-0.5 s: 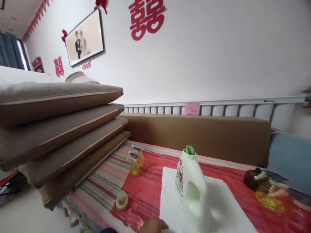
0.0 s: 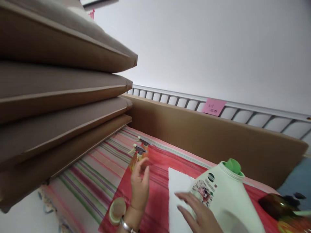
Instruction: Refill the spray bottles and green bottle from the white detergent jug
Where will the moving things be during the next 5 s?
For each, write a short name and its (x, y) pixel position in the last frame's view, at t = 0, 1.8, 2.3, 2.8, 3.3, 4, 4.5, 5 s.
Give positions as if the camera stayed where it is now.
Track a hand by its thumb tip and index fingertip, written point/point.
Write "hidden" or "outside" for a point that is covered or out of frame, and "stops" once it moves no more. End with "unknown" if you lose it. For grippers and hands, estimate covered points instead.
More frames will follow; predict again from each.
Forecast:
round yellow spray bottle body: (136, 164) (162, 192) (162, 195) (162, 199) (162, 203) (170, 201) (169, 198) (157, 194)
grey and pale green trigger spray head: (138, 150) (169, 164) (172, 167) (176, 175) (176, 172) (174, 166) (175, 173) (184, 145)
left hand: (148, 166)/(147, 159) (171, 199)/(162, 177) unknown
right hand: (179, 207)/(174, 198) (167, 176)/(169, 172) (169, 177)/(171, 172) (172, 176)/(173, 178) (172, 182)/(172, 175) (171, 175)/(169, 173) (166, 176)/(168, 169) (179, 151)/(181, 152)

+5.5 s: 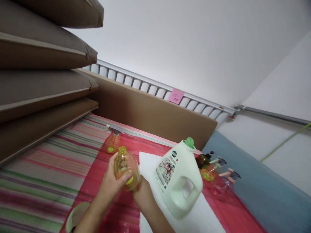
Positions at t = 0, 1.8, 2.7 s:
round yellow spray bottle body: (126, 170) (157, 199) (158, 201)
white detergent jug: (179, 179) outside hidden
left hand: (130, 172)/(120, 153) (161, 220)/(155, 185) (161, 223)/(156, 186)
right hand: (130, 177)/(130, 174) outside unknown

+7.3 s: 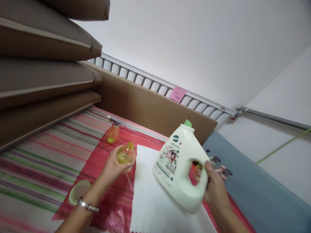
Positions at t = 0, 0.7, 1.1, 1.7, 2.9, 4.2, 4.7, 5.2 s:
round yellow spray bottle body: (126, 155) (114, 149) (111, 149) (123, 153) (152, 192) (150, 195) stops
grey and pale green trigger spray head: hidden (122, 157) (122, 157) hidden (165, 179) (160, 180) (159, 179) (160, 176)
left hand: (132, 163)/(125, 146) (120, 153)/(110, 139) (117, 152)/(107, 139) (127, 160)/(117, 142) (156, 213)/(151, 179) (154, 214)/(149, 179) (154, 213)/(151, 178) (150, 213)/(150, 177)

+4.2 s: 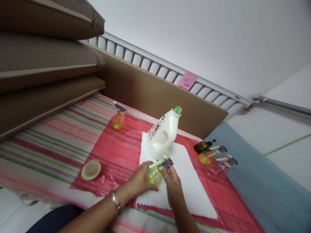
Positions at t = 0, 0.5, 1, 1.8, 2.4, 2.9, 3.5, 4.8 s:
grey and pale green trigger spray head: (166, 163) (165, 163) (165, 160) (160, 159) (164, 161) (163, 159) (162, 161) (164, 163)
left hand: (158, 192)/(154, 163) (159, 191)/(156, 162) (155, 191)/(155, 161) (159, 158)/(160, 153) (163, 159)/(166, 156) (162, 156)/(164, 153) (161, 158)/(163, 155) (162, 160)/(165, 158)
right hand: (162, 167)/(162, 157) (160, 167)/(160, 161) (160, 165)/(160, 160) (156, 167)/(157, 159) (160, 169)/(158, 162) (160, 168)/(158, 161) (159, 168)/(155, 163) (156, 171)/(156, 163)

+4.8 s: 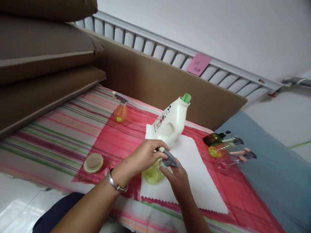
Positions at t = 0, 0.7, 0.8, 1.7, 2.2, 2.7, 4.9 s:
round yellow spray bottle body: (153, 172) (153, 172) (153, 172) (153, 172) (153, 172) (153, 172) (250, 181)
grey and pale green trigger spray head: (168, 158) (168, 158) (169, 159) (169, 159) (169, 159) (168, 159) (267, 172)
left hand: (167, 155)/(170, 152) (167, 155)/(170, 152) (167, 156)/(171, 153) (167, 157)/(170, 154) (167, 158)/(170, 154) (167, 157)/(170, 153) (156, 152)/(154, 146)
right hand: (160, 165)/(160, 157) (162, 165)/(161, 154) (161, 165)/(161, 156) (161, 165)/(161, 157) (163, 166)/(161, 156) (160, 165)/(162, 157) (277, 163)/(276, 162)

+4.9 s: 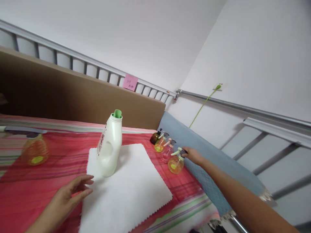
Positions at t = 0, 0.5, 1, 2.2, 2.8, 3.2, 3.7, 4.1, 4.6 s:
ribbed yellow spray bottle: (35, 149) (35, 149) (35, 149) (56, 154) (61, 145) (66, 145) (73, 145) (69, 150) (89, 183)
left hand: (93, 187)/(93, 178) (91, 187)/(92, 180) (86, 195)/(89, 183) (60, 185)/(56, 169) (62, 188)/(62, 171) (63, 189)/(66, 172) (66, 192)/(69, 176) (61, 193)/(68, 175) (68, 205)/(80, 172)
right hand: (181, 144)/(182, 144) (183, 145)/(182, 146) (147, 140)/(144, 136) (61, 146)/(68, 145) (54, 148)/(60, 147) unknown

